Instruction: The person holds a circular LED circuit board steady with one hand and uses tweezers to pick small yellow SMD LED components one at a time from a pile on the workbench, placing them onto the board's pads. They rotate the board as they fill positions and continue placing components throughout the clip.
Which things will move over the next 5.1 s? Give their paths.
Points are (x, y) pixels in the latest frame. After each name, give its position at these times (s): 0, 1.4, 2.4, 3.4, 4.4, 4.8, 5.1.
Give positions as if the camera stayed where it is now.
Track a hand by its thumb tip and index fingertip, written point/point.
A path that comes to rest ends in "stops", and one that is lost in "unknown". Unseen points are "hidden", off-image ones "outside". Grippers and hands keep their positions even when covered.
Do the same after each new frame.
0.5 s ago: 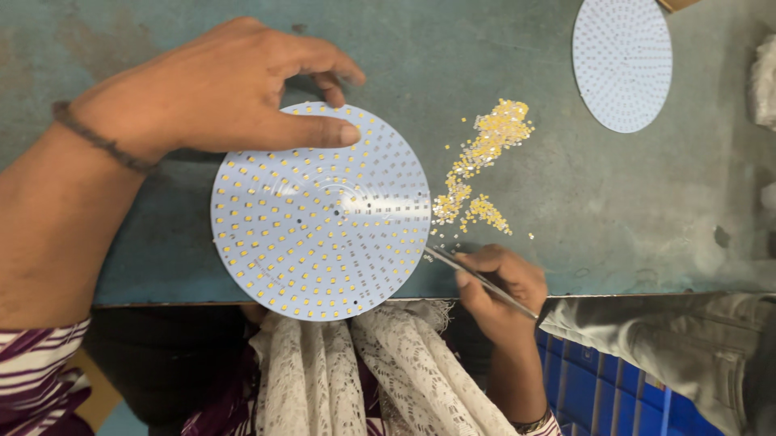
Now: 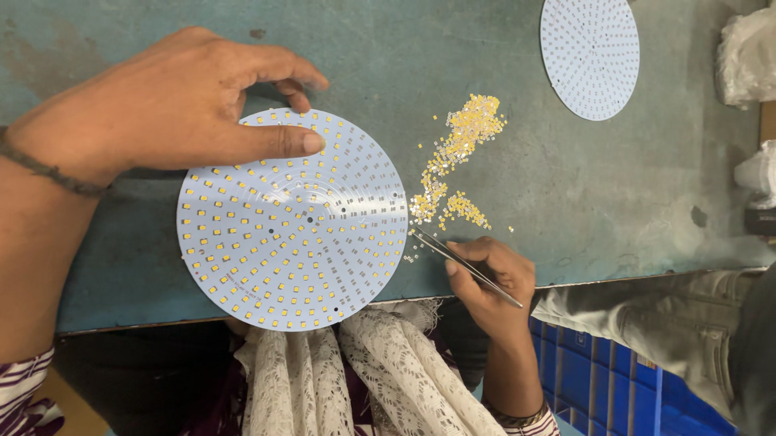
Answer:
metal tweezers: (468, 269) (443, 254) (480, 260) (477, 267) (433, 260) (452, 281) (447, 277)
small yellow LED chip: hidden hidden hidden (418, 241) (367, 235) hidden hidden
left hand: (309, 154)/(312, 89) (323, 145)/(325, 79) (318, 152)/(318, 84) (321, 147)/(318, 81) (332, 144)/(332, 78) stops
right hand: (452, 260)/(459, 253) (428, 253)/(437, 246) (461, 255)/(469, 249) (457, 262)/(470, 261) (415, 258)/(422, 249) (430, 275)/(443, 269) (425, 273)/(438, 267)

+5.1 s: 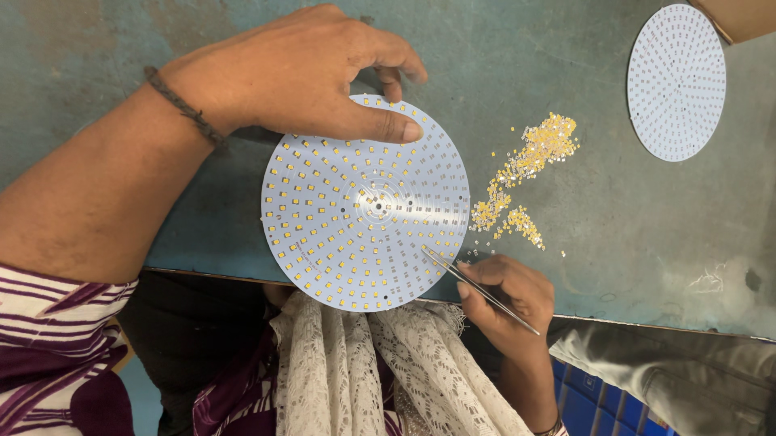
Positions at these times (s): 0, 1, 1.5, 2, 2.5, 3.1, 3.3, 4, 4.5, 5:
metal tweezers: (480, 291) (537, 294) (534, 296) (524, 298) (474, 317) (575, 272) (510, 301) (512, 304) (511, 303) (479, 332)
small yellow LED chip: hidden hidden (487, 246) (477, 247) (424, 267) hidden hidden hidden hidden hidden
small yellow LED chip: hidden hidden hidden hidden hidden hidden hidden hidden (474, 248) (427, 282)
left hand: (403, 138)/(412, 73) (379, 148)/(380, 87) (376, 146)/(382, 87) (387, 146)/(397, 83) (401, 141)/(407, 76) (377, 147)/(386, 87) (378, 148)/(382, 85) (377, 146)/(386, 83) (379, 145)/(387, 82) (392, 137)/(401, 72)
right hand: (459, 282)/(473, 279) (520, 278)/(524, 275) (517, 278)/(524, 278) (502, 280)/(509, 277) (452, 300)/(468, 299) (560, 256)/(567, 255) (509, 279)/(523, 281) (497, 286)/(510, 292) (498, 285)/(511, 291) (459, 316)/(475, 319)

